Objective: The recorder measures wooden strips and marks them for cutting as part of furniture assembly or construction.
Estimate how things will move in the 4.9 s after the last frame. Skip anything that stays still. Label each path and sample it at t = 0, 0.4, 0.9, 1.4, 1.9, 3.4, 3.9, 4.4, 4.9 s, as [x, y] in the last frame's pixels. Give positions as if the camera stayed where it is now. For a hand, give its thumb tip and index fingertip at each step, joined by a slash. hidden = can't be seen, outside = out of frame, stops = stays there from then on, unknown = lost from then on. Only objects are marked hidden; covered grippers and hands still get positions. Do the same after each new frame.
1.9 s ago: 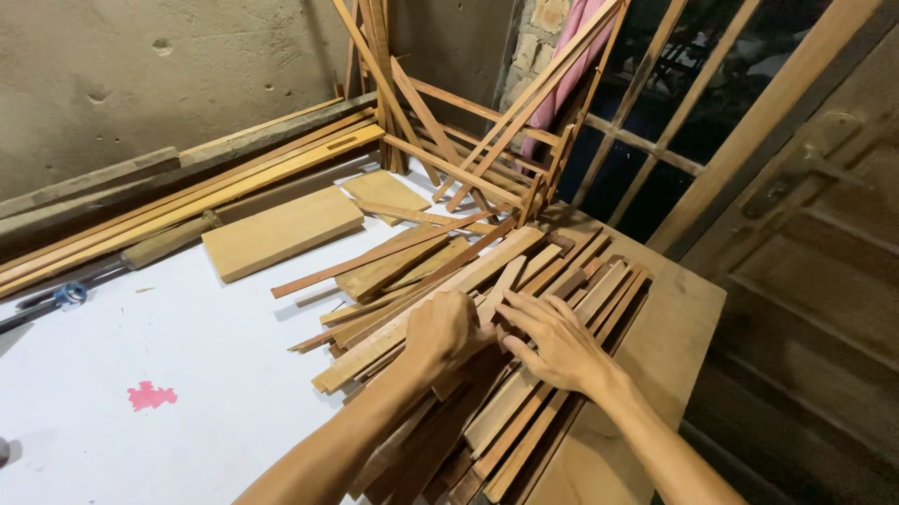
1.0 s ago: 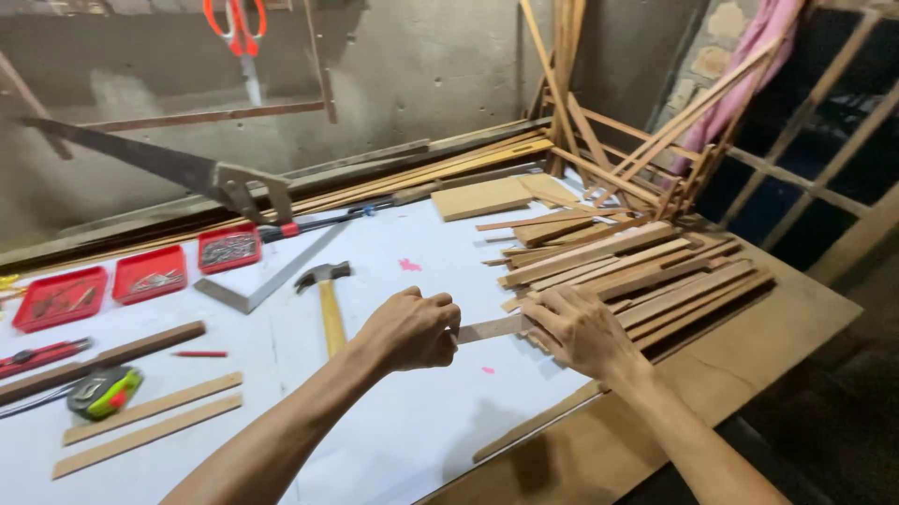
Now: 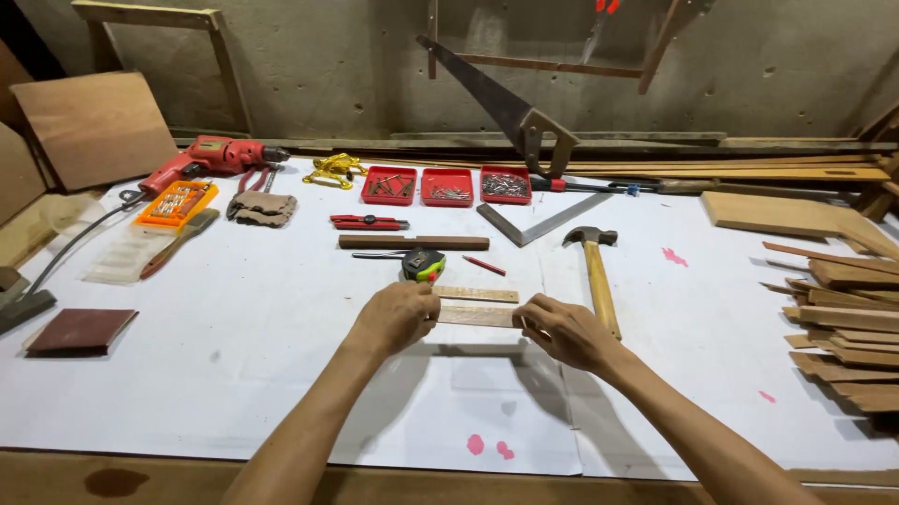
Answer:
green and black tape measure: [423, 265] [423, 265] [423, 265] [423, 265] [423, 265] [452, 257] [427, 275] [420, 296] [418, 298]
left hand: [428, 317]/[426, 316] [423, 329]/[420, 333] [422, 348]/[414, 349] [418, 348]/[410, 344] [452, 298]/[442, 284] [468, 279]/[467, 243] [451, 286]/[450, 282] [439, 302]/[435, 300] [437, 299]/[434, 300]
right hand: [525, 328]/[522, 319] [513, 339]/[515, 333] [512, 338]/[516, 334] [504, 338]/[511, 335] [506, 288]/[509, 276] [474, 265]/[480, 257] [522, 285]/[530, 285] [518, 306]/[523, 309] [515, 307]/[522, 306]

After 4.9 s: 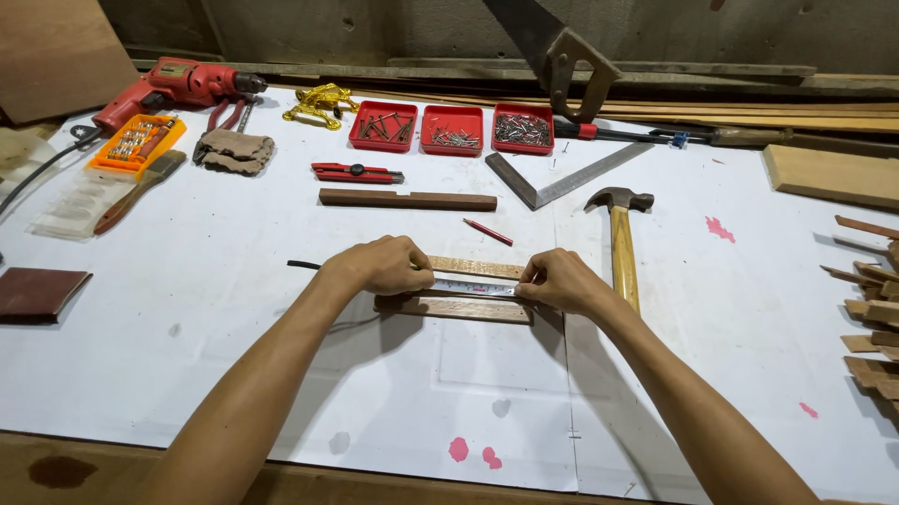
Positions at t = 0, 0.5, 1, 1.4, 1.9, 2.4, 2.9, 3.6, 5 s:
green and black tape measure: [403, 279] [410, 284] [410, 288] [413, 290] [407, 297] [407, 297] [405, 300] [406, 296] [404, 311]
red pencil: [489, 231] [489, 231] [492, 232] [506, 234] [512, 287] [509, 300] [504, 306] [516, 295] [536, 311]
left hand: [424, 283]/[423, 281] [428, 282]/[431, 284] [431, 281]/[432, 282] [431, 282]/[432, 285] [436, 286]/[425, 291] [436, 288]/[422, 294] [436, 289]/[427, 292] [431, 287]/[426, 292] [426, 309]/[414, 315]
right hand: [520, 291]/[529, 290] [524, 291]/[532, 289] [501, 246]/[507, 244] [511, 236]/[509, 232] [496, 295]/[505, 286] [491, 306]/[493, 302] [482, 311]/[490, 308] [496, 300]/[495, 297] [517, 315]/[523, 317]

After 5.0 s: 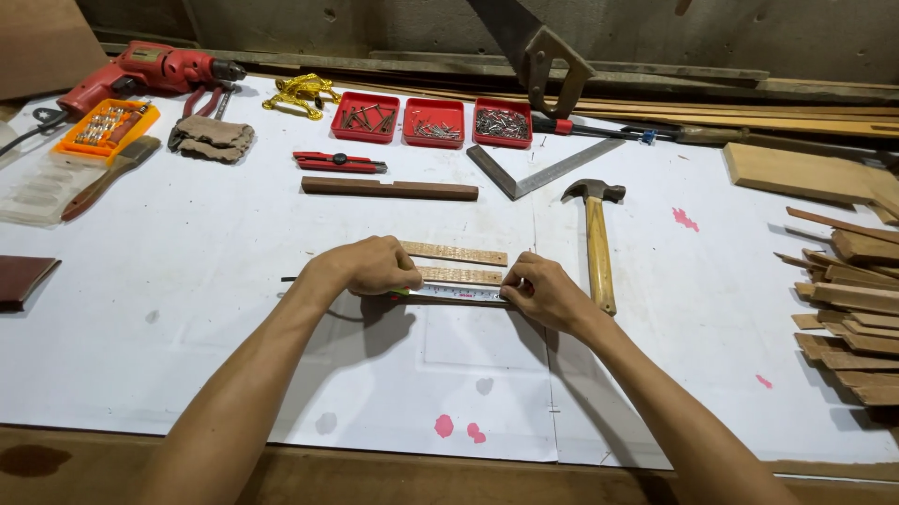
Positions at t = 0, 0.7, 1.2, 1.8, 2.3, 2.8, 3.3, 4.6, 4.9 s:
green and black tape measure: [392, 289] [394, 285] [394, 289] [395, 290] [395, 291] [390, 288] [389, 295] [299, 226] [282, 211]
red pencil: [521, 286] [516, 268] [498, 304] [495, 307] [509, 298] [537, 292] [525, 298] stops
left hand: [416, 285]/[403, 292] [425, 277]/[403, 284] [430, 283]/[407, 286] [432, 282]/[409, 285] [431, 281]/[410, 288] [424, 280]/[401, 292] [417, 291]/[417, 292] [322, 244]/[296, 219] [307, 230]/[281, 205]
right hand: [502, 291]/[507, 293] [523, 280]/[495, 266] [477, 308]/[485, 304] [476, 308]/[482, 306] [490, 304]/[492, 302] [524, 314]/[528, 276] [510, 305]/[508, 279] [346, 249]/[313, 200] [318, 228]/[296, 185]

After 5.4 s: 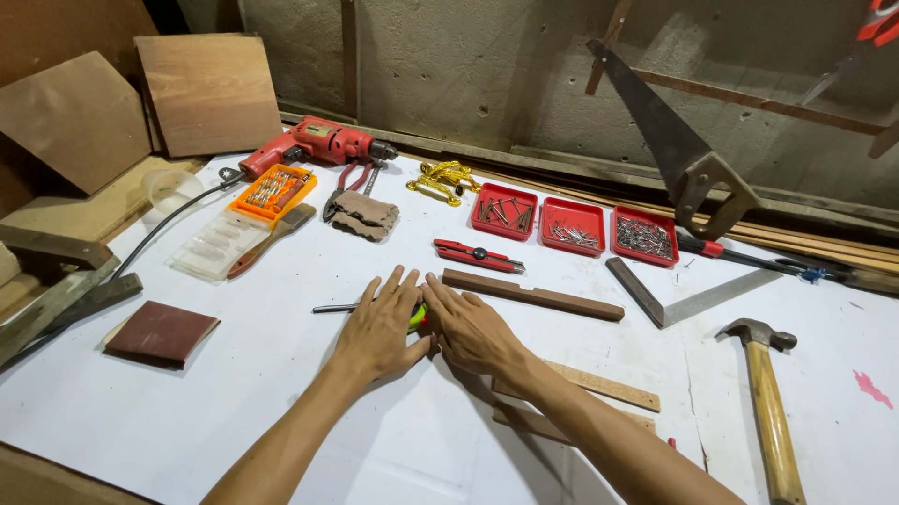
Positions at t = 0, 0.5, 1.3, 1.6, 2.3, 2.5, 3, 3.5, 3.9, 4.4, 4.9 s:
red pencil: [671, 445] [671, 445] [671, 445] [671, 445] [671, 445] [671, 445] [671, 445] [671, 445] [671, 445] [674, 472] [677, 394]
metal try square: [681, 310] [681, 310] [681, 310] [681, 310] [687, 312] [691, 313] [706, 325] [687, 327] [632, 356] [594, 367] [593, 344]
left hand: [429, 344]/[416, 283] [464, 367]/[474, 304] [616, 418]/[612, 388] [629, 361]/[637, 335] [644, 321]/[648, 306] [646, 315]/[650, 303] [657, 333]/[659, 317] [620, 422]/[618, 380] [589, 440]/[570, 422] [571, 436]/[552, 427] [577, 410]/[548, 405]
right hand: [437, 334]/[428, 283] [526, 352]/[516, 306] [672, 422]/[662, 394] [685, 375]/[679, 349] [683, 327]/[668, 307] [683, 326]/[675, 309] [695, 338]/[684, 319] [660, 377]/[623, 355] [619, 408]/[583, 397] [651, 494]/outside [663, 395]/[648, 395]

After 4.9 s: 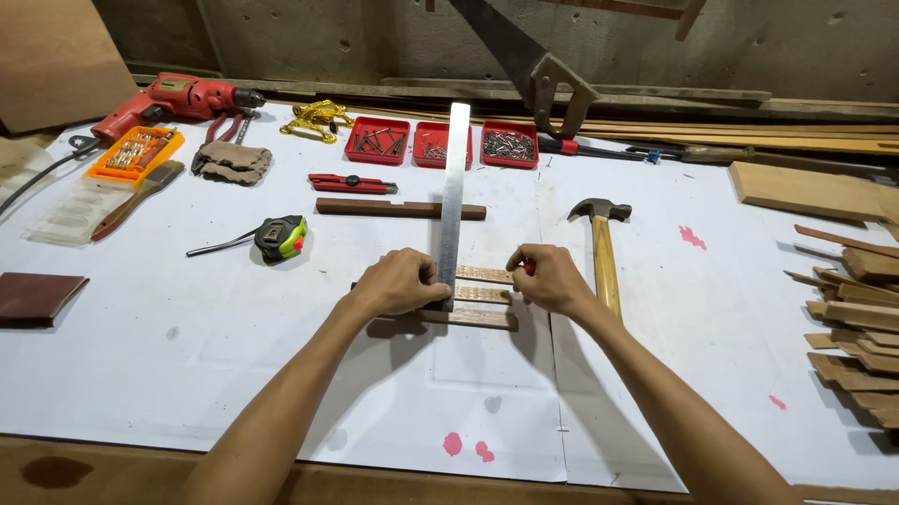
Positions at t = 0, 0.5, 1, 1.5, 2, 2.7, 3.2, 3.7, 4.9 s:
wooden strip with holes: [457, 293] [457, 293] [457, 293] [435, 296] [431, 314] [446, 313] stops
wooden strip with holes: [459, 272] [471, 269] [499, 270] [491, 271] [492, 273] [528, 285] [529, 287] stops
red pencil: [528, 265] [502, 239] [546, 244] [541, 247] [541, 249] [540, 261] [540, 262] [539, 263] [553, 281]
metal try square: [449, 236] [463, 225] [515, 234] [518, 256] [510, 252] [519, 254] stops
left hand: [446, 294]/[422, 297] [461, 278]/[437, 283] [509, 281]/[488, 284] [513, 301]/[487, 301] [516, 287]/[488, 292] [511, 319]/[508, 297] stops
right hand: [521, 271]/[511, 275] [503, 279]/[495, 259] [542, 282]/[535, 262] [537, 288]/[536, 271] [536, 289]/[533, 269] [541, 296]/[536, 284] [540, 300]/[533, 286] [541, 300]/[533, 286] [540, 280]/[545, 286]

